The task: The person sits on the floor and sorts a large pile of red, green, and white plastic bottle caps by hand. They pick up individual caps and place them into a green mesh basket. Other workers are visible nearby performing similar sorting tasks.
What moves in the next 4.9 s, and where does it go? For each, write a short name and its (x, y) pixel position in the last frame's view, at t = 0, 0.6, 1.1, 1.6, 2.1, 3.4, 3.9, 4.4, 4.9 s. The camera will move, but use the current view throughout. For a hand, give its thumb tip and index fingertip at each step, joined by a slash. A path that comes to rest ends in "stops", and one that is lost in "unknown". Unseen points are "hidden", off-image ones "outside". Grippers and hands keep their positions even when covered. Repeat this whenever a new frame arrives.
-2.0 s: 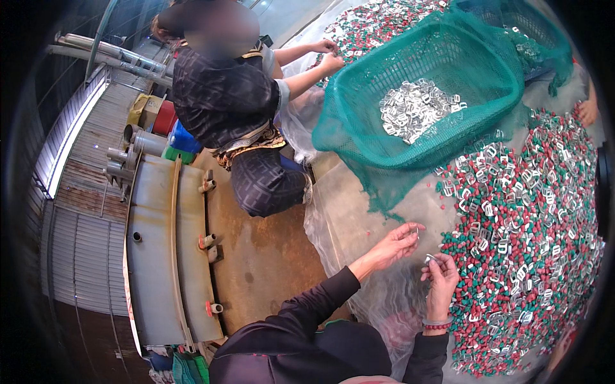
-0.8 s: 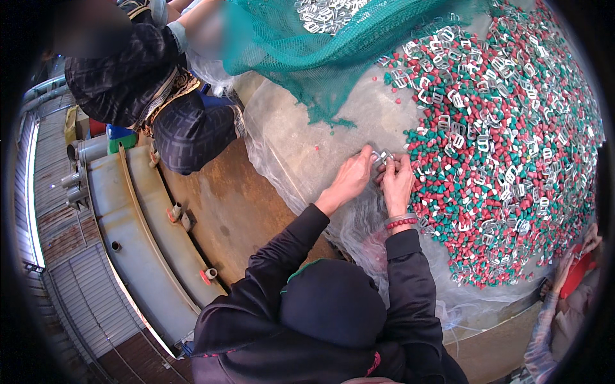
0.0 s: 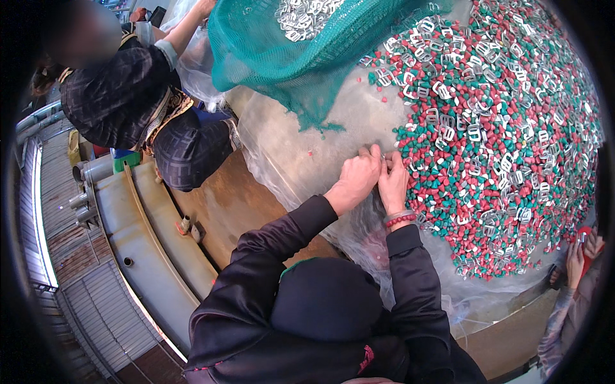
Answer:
bunch of silver metal buckles: (387, 159) (378, 159) (488, 205) (407, 161) (438, 175) (427, 224) (463, 218) (478, 232) (446, 208)
left hand: (375, 162)/(369, 156) (364, 140)/(360, 147) (399, 165)/(405, 150) (396, 163)/(392, 150) (429, 166)/(435, 159) (411, 215)/(413, 202) (430, 217)/(435, 215) (444, 197)/(441, 190) (446, 189)/(447, 178)
right hand: (383, 159)/(385, 159) (379, 157)/(376, 154) (491, 205)/(492, 194) (415, 169)/(413, 153) (438, 187)/(438, 165) (430, 232)/(435, 216) (467, 219)/(462, 214) (488, 213)/(476, 221) (452, 200)/(448, 188)

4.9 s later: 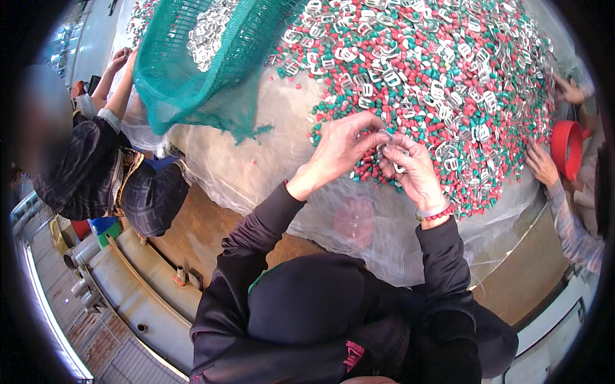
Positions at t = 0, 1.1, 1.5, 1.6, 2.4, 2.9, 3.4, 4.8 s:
bunch of silver metal buckles: (392, 158) (364, 144) (261, 56) (203, 41) hidden hidden hidden hidden
bunch of silver metal buckles: hidden hidden hidden hidden (397, 137) (410, 148) (408, 141) (461, 164)
bunch of silver metal buckles: hidden hidden hidden hidden (372, 113) (369, 113) (360, 108) (329, 125)
left hand: (382, 140)/(380, 130) (359, 115)/(381, 128) (226, 42)/(246, 33) (163, 22)/(169, 13) (380, 122)/(382, 96) (360, 119)/(370, 80) (365, 103)/(368, 97) (329, 108)/(344, 128)
right hand: (393, 149)/(386, 140) (395, 141)/(388, 134) (447, 128)/(436, 112) (469, 130)/(469, 108) (392, 135)/(397, 116) (425, 126)/(417, 106) (417, 132)/(408, 123) (476, 141)/(461, 159)

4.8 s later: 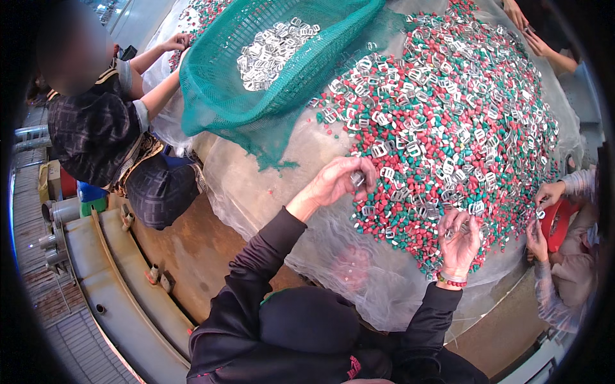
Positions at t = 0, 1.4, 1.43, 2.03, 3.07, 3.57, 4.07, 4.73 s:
bunch of silver metal buckles: (455, 230) (403, 192) (407, 195) (426, 225) hidden hidden hidden hidden
bunch of silver metal buckles: (357, 179) (381, 201) (377, 195) hidden hidden hidden hidden hidden
bunch of silver metal buckles: hidden hidden hidden hidden hidden (415, 210) (417, 209) (405, 198)
left hand: (362, 164)/(369, 184) (381, 211)/(374, 203) (382, 207)/(375, 201) (381, 152)/(373, 143) (248, 13)/(239, 10) (386, 159)/(388, 146) (376, 173)/(389, 155) (402, 199)/(407, 185)
right hand: (472, 213)/(456, 227) (403, 192)/(409, 185) (406, 190)/(409, 188) (430, 212)/(421, 208) (450, 208)/(465, 183) (414, 212)/(415, 196) (412, 210)/(422, 188) (415, 200)/(410, 188)

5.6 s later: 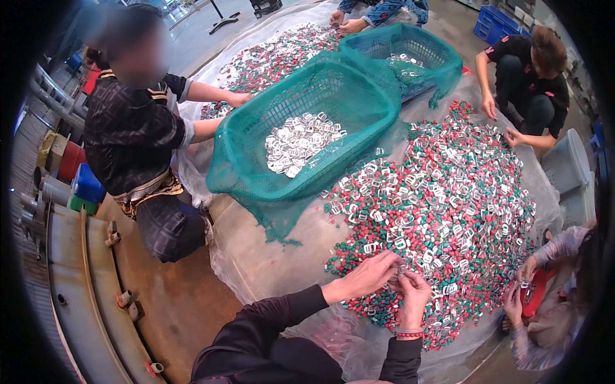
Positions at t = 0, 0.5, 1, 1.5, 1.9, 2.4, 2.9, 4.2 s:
bunch of silver metal buckles: (398, 275) (402, 285) (403, 293) (390, 283) (380, 275) (366, 265) (370, 260) (382, 272)
left hand: (395, 272)/(395, 266) (404, 280)/(410, 274) (398, 291)/(407, 288) (402, 275)/(393, 282) (360, 282)/(354, 270) (374, 252)/(377, 264) (380, 270)/(375, 264) (380, 279)/(385, 271)
right hand: (402, 275)/(403, 268) (418, 281)/(407, 275) (407, 289)/(407, 286) (445, 293)/(440, 299) (397, 297)/(404, 290) (401, 285)/(400, 286) (395, 282)/(393, 284) (395, 280)/(392, 278)

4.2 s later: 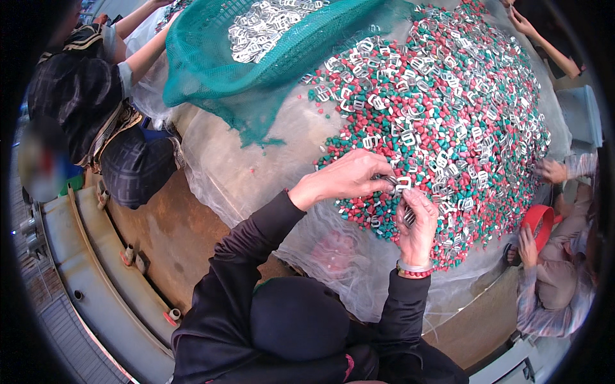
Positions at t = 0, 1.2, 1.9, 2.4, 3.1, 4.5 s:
bunch of silver metal buckles: (388, 180) hidden (354, 167) (338, 96) hidden hidden
left hand: (387, 190)/(392, 178) (358, 125)/(357, 127) (351, 144)/(371, 144) (322, 71)/(346, 69) (365, 229)/(375, 225) (351, 180)/(365, 166)
right hand: (405, 192)/(401, 189) (373, 155)/(379, 154) (389, 99)/(376, 86) (431, 160)/(434, 135) (407, 181)/(407, 173) (412, 195)/(416, 190)

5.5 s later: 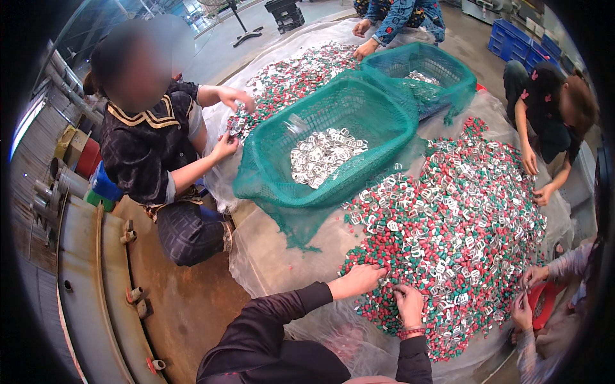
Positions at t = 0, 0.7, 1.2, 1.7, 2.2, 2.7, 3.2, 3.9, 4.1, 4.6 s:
bunch of silver metal buckles: (397, 289) hidden hidden (425, 284) (409, 275) (410, 279) (430, 305) (426, 295) (426, 303) (410, 297)
bunch of silver metal buckles: hidden (376, 246) hidden hidden hidden (385, 250) (389, 253) (394, 257) (390, 258) (379, 263)
left hand: (374, 282)/(382, 271) (371, 253)/(378, 245) (387, 258)/(383, 259) (414, 293)/(422, 275) (401, 274)/(399, 269) (395, 247)/(396, 238) (412, 260)/(408, 252) (402, 268)/(406, 261) (401, 267)/(405, 258) (397, 255)/(403, 257)
right hand: (395, 293)/(397, 286) (419, 286)/(432, 267) (393, 278)/(399, 267) (426, 284)/(427, 275) (407, 282)/(407, 271) (410, 283)/(419, 272) (435, 297)/(430, 294) (415, 289)/(420, 287) (430, 295)/(430, 293) (408, 297)/(411, 294)

